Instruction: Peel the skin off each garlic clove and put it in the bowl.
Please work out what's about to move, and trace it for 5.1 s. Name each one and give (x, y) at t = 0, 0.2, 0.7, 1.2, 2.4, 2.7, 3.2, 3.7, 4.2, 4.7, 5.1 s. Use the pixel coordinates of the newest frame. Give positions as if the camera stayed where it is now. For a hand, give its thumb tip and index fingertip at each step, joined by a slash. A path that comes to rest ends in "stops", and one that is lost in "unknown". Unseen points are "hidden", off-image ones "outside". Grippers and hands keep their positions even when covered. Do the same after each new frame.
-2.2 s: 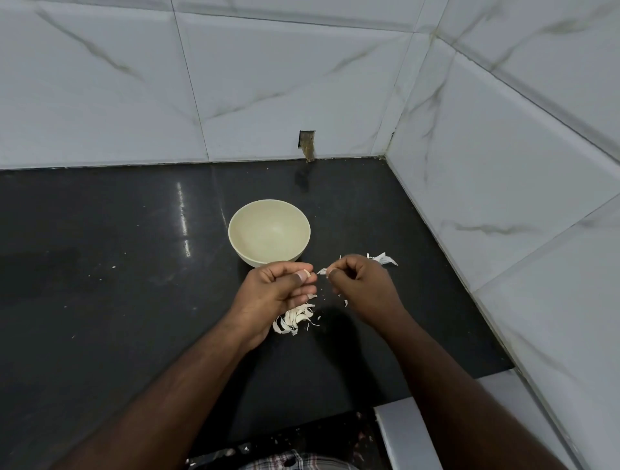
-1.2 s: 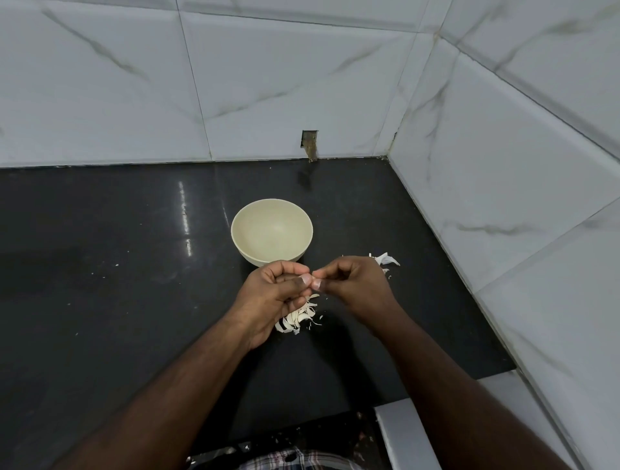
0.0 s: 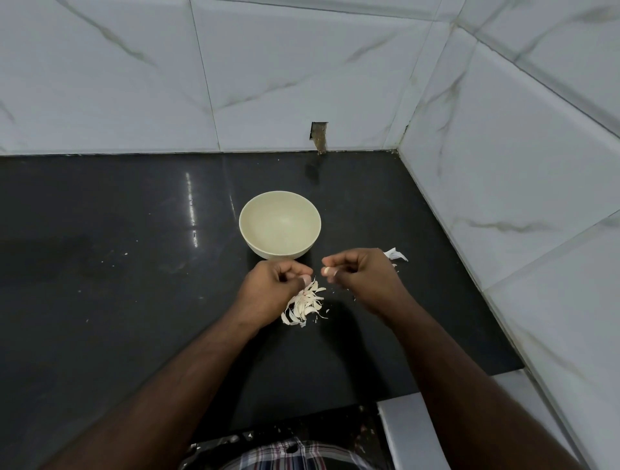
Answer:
small garlic clove: (325, 270) (319, 270) (316, 260) (303, 232) (293, 237) stops
larger curved garlic clove: hidden hidden hidden (286, 296) (307, 291) (308, 286) (311, 284) (308, 287) (315, 283) (318, 278) (318, 273)
left hand: (309, 278)/(313, 273) (315, 276)/(315, 273) (291, 271)/(299, 266) (285, 297)/(288, 290) (306, 300)/(305, 293) (306, 292)/(305, 286) (302, 288)/(305, 280) (302, 285)/(306, 283) (311, 286)/(315, 281) (317, 279)/(310, 268) (318, 274)/(311, 261)
right hand: (328, 272)/(324, 264) (319, 281)/(325, 268) (320, 267)/(320, 253) (305, 231)/(301, 227) (312, 292)/(312, 287) (308, 289)/(303, 279) (317, 284)/(314, 281) (312, 288)/(308, 285) (321, 285)/(317, 286) (319, 283)/(317, 274) (321, 278)/(318, 268)

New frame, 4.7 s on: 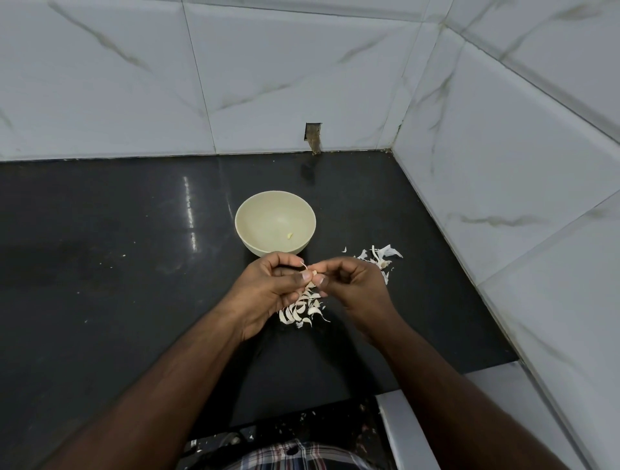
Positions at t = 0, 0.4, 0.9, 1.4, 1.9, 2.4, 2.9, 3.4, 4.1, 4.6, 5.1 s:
larger curved garlic clove: (313, 274) (312, 269) stops
right hand: (314, 279)/(312, 270) (315, 274)/(313, 264) (314, 267)/(311, 260) (315, 268)/(313, 262) (317, 265)/(314, 261) (318, 266)/(319, 257) (316, 262)/(317, 253) (317, 269)/(319, 253) (355, 258)/(347, 247) (317, 272)/(318, 276) (318, 273)/(314, 273)

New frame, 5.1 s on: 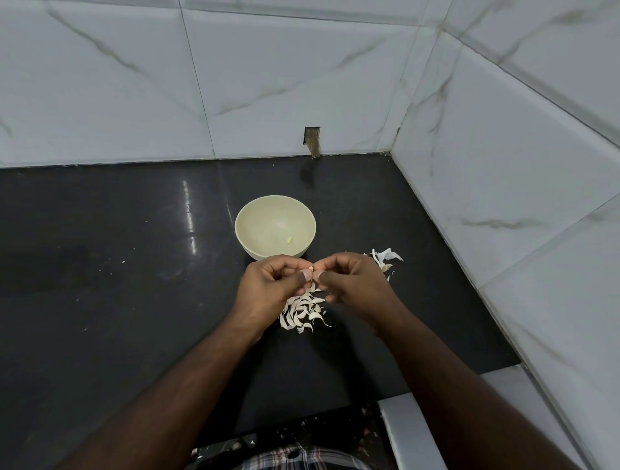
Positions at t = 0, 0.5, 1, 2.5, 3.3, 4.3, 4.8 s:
right hand: (319, 278)/(315, 278) (321, 272)/(317, 277) (315, 275)/(319, 279) (315, 266)/(314, 269) (317, 270)/(314, 269) (370, 261)/(355, 252) (320, 271)/(316, 275)

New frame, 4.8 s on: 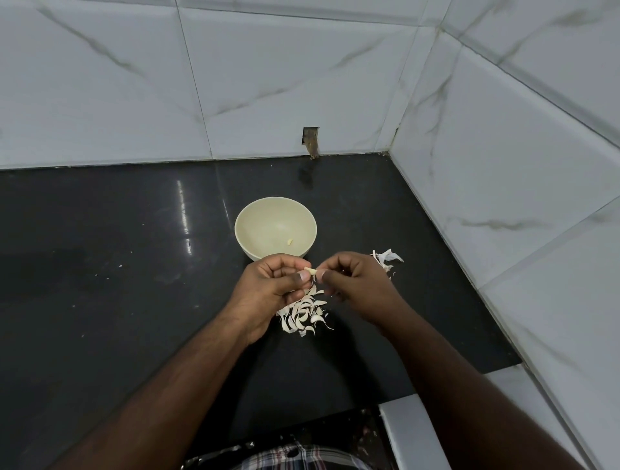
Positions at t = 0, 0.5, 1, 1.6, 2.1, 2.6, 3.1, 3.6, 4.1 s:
right hand: (322, 274)/(319, 278) (322, 273)/(318, 277) (353, 266)/(355, 265) (327, 277)/(318, 269) (321, 281)/(323, 282) (324, 284)/(324, 284) (332, 278)/(329, 281) (325, 283)/(324, 285) (367, 270)/(360, 269)

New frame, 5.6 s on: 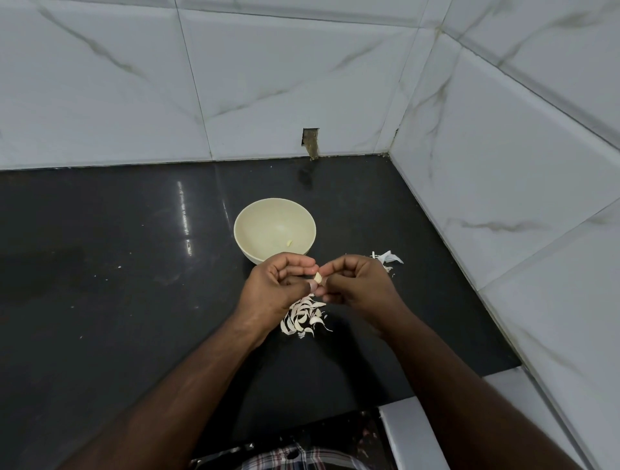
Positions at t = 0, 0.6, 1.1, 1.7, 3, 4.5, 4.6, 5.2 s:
left hand: (313, 287)/(313, 265) (309, 284)/(311, 264) (307, 285)/(311, 267) (306, 281)/(306, 267) (308, 275)/(314, 272) (319, 284)/(318, 270) (318, 285)/(317, 271) (313, 279)/(314, 268)
right hand: (327, 284)/(321, 277) (325, 284)/(320, 276) (319, 283)/(317, 274) (317, 284)/(310, 274) (354, 275)/(349, 271) (323, 280)/(322, 267) (323, 280)/(322, 269) (336, 276)/(335, 267)

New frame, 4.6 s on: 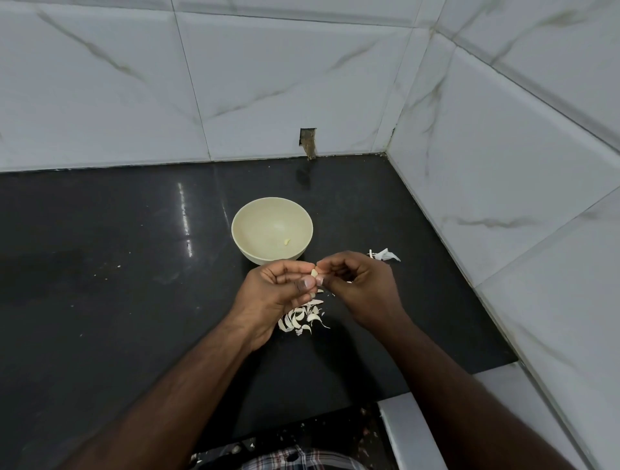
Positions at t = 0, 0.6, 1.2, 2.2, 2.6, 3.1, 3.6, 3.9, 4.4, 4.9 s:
larger curved garlic clove: (314, 273) (309, 270) (316, 278) (313, 278) (312, 279) (308, 276) (310, 274) (308, 249) (272, 235) (272, 235)
left hand: (314, 282)/(313, 268) (309, 276)/(311, 266) (312, 282)/(310, 271) (308, 279)/(313, 275) (308, 277)/(310, 278) (297, 263)/(303, 274) (285, 263)/(293, 276) (295, 287)/(294, 288) (281, 299)/(284, 288) (286, 311)/(287, 297)
right hand: (319, 277)/(318, 266) (332, 273)/(331, 264) (316, 282)/(313, 274) (315, 281)/(315, 282) (313, 283)/(314, 281) (312, 278)/(314, 280) (314, 274)/(312, 280) (310, 256)/(313, 255) (317, 256)/(311, 258) (313, 315)/(310, 297)

